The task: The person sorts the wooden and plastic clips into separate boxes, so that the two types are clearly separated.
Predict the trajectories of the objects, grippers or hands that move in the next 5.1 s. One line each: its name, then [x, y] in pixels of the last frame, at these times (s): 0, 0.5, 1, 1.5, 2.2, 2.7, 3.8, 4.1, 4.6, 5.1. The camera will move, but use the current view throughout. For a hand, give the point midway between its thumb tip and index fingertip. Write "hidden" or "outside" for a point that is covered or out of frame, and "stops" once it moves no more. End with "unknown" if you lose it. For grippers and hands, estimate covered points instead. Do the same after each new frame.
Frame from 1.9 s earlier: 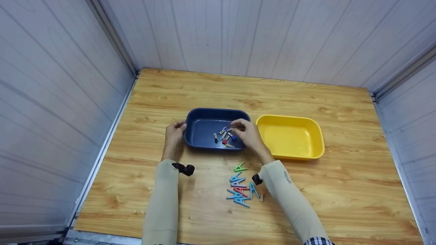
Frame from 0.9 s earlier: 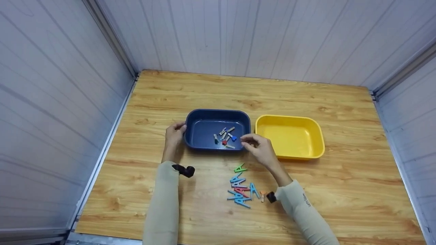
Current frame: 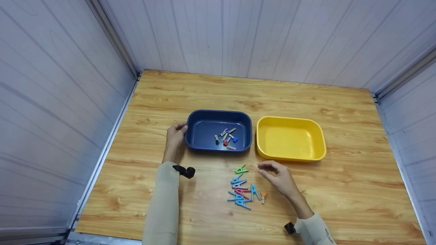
small wooden clip with orange decoration: [264, 198] [264, 198] [264, 198] [264, 198] [263, 197] [262, 196] [262, 184] [261, 178] [256, 167] [249, 150]
right hand: [257, 166] [258, 180] [258, 188] [259, 190] [259, 189] [259, 188] [260, 177] [259, 171] [254, 160] [248, 143]

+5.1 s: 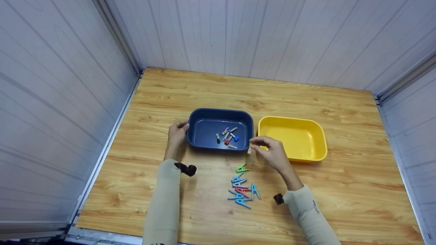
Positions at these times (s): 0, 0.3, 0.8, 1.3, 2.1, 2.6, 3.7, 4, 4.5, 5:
small wooden clip with orange decoration: [250, 149] [247, 140] [242, 135] [239, 132] stops
left hand: [186, 122] [186, 122] [186, 122] [186, 122] [186, 122] [186, 122] [186, 121] [184, 119] [188, 119] [200, 127]
right hand: [249, 142] [246, 133] [241, 128] [237, 126] [231, 125] [234, 125] [255, 131] [264, 134] [284, 134] [299, 134]

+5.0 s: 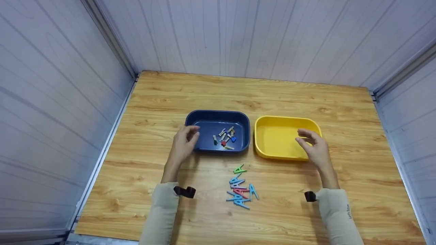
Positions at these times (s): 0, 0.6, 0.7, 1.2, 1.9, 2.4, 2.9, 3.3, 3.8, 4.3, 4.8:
green plastic clip: [239, 169] [239, 169] [239, 169] [239, 169] [239, 169] [239, 169] [241, 169] [241, 170] [241, 170] [243, 168] [250, 162]
left hand: [197, 130] [211, 142] [213, 144] [223, 152] [236, 161] [238, 165] [239, 167] [239, 168] [240, 167] [241, 166] [246, 159]
right hand: [296, 133] [313, 135] [315, 136] [321, 140] stops

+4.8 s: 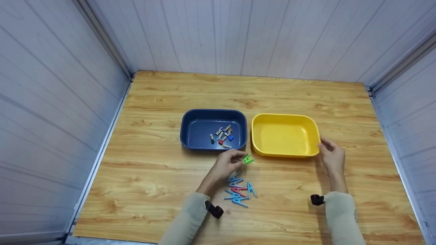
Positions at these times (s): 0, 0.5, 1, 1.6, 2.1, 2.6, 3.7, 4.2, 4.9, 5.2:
green plastic clip: [247, 160] [253, 146] [262, 137] [268, 132] [268, 128] [264, 135] stops
left hand: [243, 157] [250, 143] [259, 134] [264, 130] [265, 126] [263, 128] [252, 144] [249, 154] [240, 165] [238, 169]

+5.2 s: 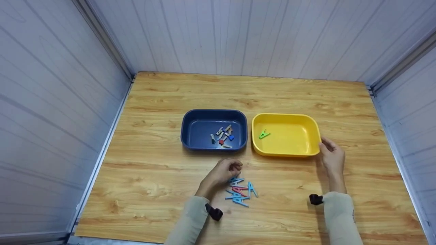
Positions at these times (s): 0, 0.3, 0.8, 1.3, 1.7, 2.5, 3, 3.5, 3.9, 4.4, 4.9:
light blue plastic clip: [235, 178] [235, 178] [237, 176] [239, 177] [241, 178] [247, 167] [250, 158] [255, 153] [259, 147] [264, 143] [264, 137]
left hand: [239, 168] [239, 172] [240, 174] [239, 175] [238, 176] [245, 164] [248, 155] [253, 148] [257, 142] [261, 138] [261, 133]

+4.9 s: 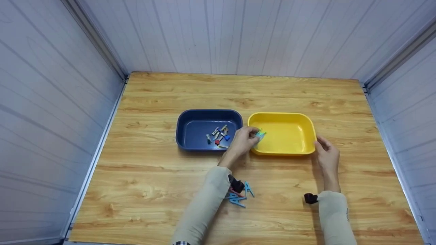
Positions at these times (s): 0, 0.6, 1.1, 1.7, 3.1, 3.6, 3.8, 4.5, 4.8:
light blue plastic clip: [248, 189] [248, 189] [248, 189] [248, 189] [249, 189] [252, 190] [253, 189] [254, 174] [252, 166]
left hand: [257, 133] [258, 129] [253, 135] [248, 153] [245, 184] [246, 186] [247, 186] [249, 172] [247, 164]

